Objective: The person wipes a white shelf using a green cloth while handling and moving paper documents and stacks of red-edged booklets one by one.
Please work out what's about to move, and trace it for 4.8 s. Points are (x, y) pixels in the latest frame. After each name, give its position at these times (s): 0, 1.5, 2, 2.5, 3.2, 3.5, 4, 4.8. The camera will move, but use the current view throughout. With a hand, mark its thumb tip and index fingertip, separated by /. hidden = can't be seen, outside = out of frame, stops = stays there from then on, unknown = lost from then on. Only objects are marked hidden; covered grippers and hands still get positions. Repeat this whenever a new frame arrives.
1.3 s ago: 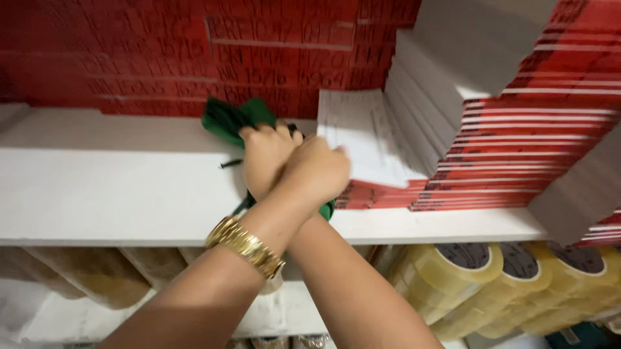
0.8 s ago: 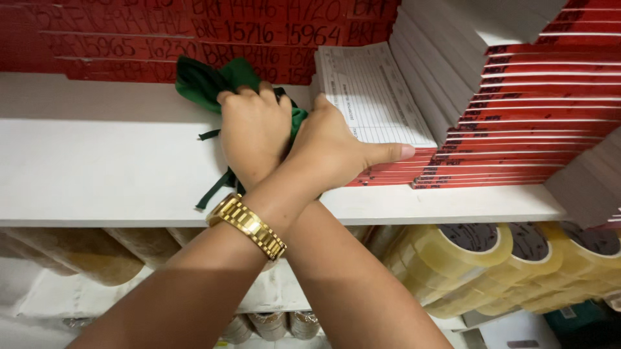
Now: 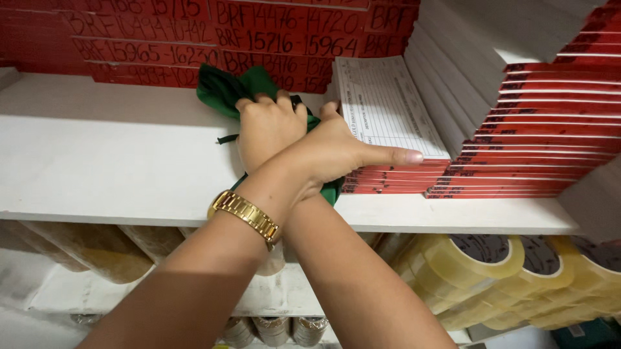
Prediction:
green cloth: (254, 94) (268, 93) (272, 105) (162, 147) (201, 147) (241, 134) (276, 121) (294, 128)
red-edged white booklet: hidden outside (134, 141) (192, 120) (152, 145) (157, 140) (159, 138) (159, 122)
left hand: (420, 164)/(343, 114) outside (92, 195)/(106, 186) (119, 160)/(111, 161) (110, 150)/(85, 140) (107, 147)/(92, 138) (103, 148)/(95, 136) (119, 157)/(81, 97)
right hand: (258, 125)/(242, 119) (272, 118)/(267, 100) (269, 98)/(258, 88) (130, 145)/(110, 144) (162, 131)/(157, 135) (203, 120)/(205, 129) (238, 111)/(233, 105) (270, 116)/(264, 106)

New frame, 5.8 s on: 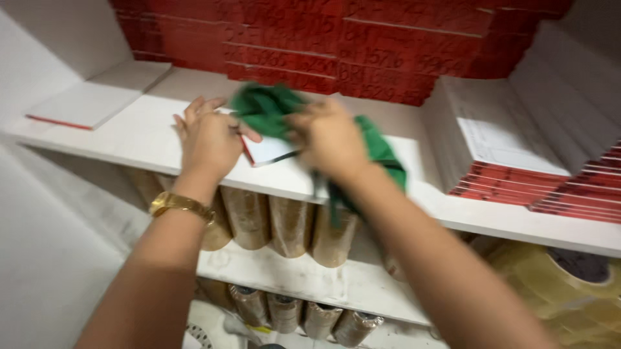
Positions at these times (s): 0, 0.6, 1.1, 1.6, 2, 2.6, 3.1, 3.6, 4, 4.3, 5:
green cloth: (325, 141) (344, 138) (321, 143) (396, 135) (389, 143) (359, 106) (361, 105) (363, 105) (401, 141) (395, 132) (375, 116)
red-edged white booklet: (286, 141) (278, 138) (274, 142) (294, 120) (278, 27) (533, 9) (519, 135) (495, 121) stops
red-edged white booklet: (101, 93) (101, 93) (101, 93) (101, 93) (101, 93) (101, 93) (101, 93) (101, 93) (101, 93) (108, 97) (198, 123)
left hand: (242, 141)/(251, 138) (239, 145)/(261, 148) (239, 145)/(258, 147) (240, 143)/(264, 114) (259, 49)/(239, 49) (533, 17)/(506, 17) (540, 179)/(456, 127) (526, 126)/(461, 112) (188, 103)/(166, 96) (130, 122)/(95, 104) (164, 157)/(171, 151)
right hand: (290, 143)/(286, 129) (313, 127)/(310, 119) (292, 133)/(286, 124) (367, 124)/(365, 116) (367, 126)/(361, 122) (350, 141)/(354, 116) (363, 144)/(358, 126) (373, 134)/(360, 127) (372, 138)/(374, 124) (366, 133)/(365, 114) (363, 110)/(364, 94)

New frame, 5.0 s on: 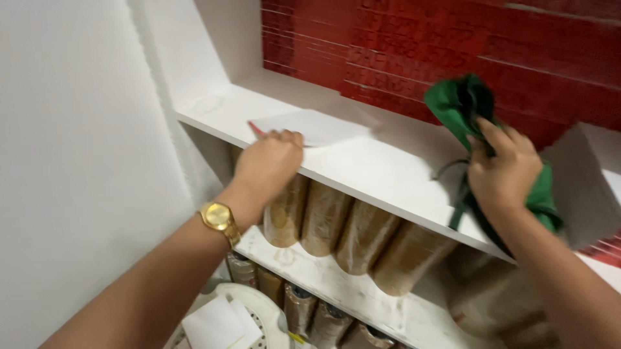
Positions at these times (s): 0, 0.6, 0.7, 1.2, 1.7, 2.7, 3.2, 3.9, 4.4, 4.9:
green cloth: (490, 150) (392, 153) (439, 153) (391, 152) (365, 151) (485, 174) (518, 164) (424, 165) (400, 167) (394, 167)
red-edged white booklet: (310, 128) (368, 148) (370, 149) (371, 155) (380, 159) (388, 147) (429, 70) (377, 159) (393, 155) (399, 154)
left hand: (283, 152)/(289, 149) (349, 148)/(327, 142) (348, 146)/(323, 132) (346, 148)/(324, 139) (343, 153)/(328, 147) (358, 158)/(339, 117) (384, 100)/(395, 72) (338, 159)/(355, 164) (345, 158)/(358, 161) (351, 159)/(364, 159)
right hand: (478, 143)/(482, 127) (372, 148)/(370, 136) (408, 145)/(408, 134) (372, 145)/(370, 136) (350, 147)/(349, 140) (462, 157)/(464, 146) (512, 152)/(520, 136) (406, 157)/(396, 149) (385, 157)/(377, 148) (379, 165)/(384, 153)

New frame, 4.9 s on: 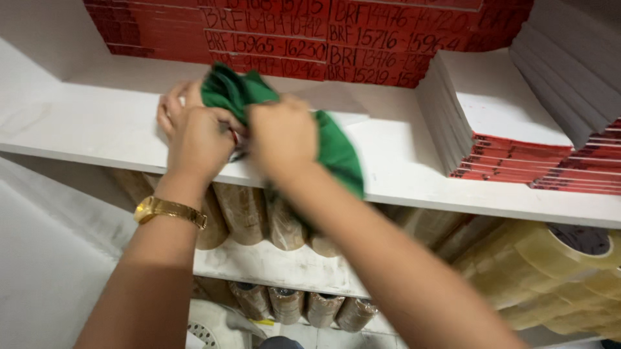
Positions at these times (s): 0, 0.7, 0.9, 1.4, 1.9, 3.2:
green cloth: (286, 138) (392, 128) (384, 141) (362, 143) (340, 124) (306, 144)
red-edged white booklet: (291, 121) (259, 92) (210, 58) (471, 104) (519, 93) (468, 84)
left hand: (236, 140)/(249, 137) (199, 117)/(199, 105) (164, 67)/(167, 45) (436, 102)/(409, 96) (559, 160)/(466, 123) (210, 109)/(184, 91)
right hand: (270, 139)/(271, 124) (377, 116)/(372, 114) (363, 125)/(359, 124) (338, 130)/(338, 121) (333, 152)/(336, 123) (278, 144)/(276, 128)

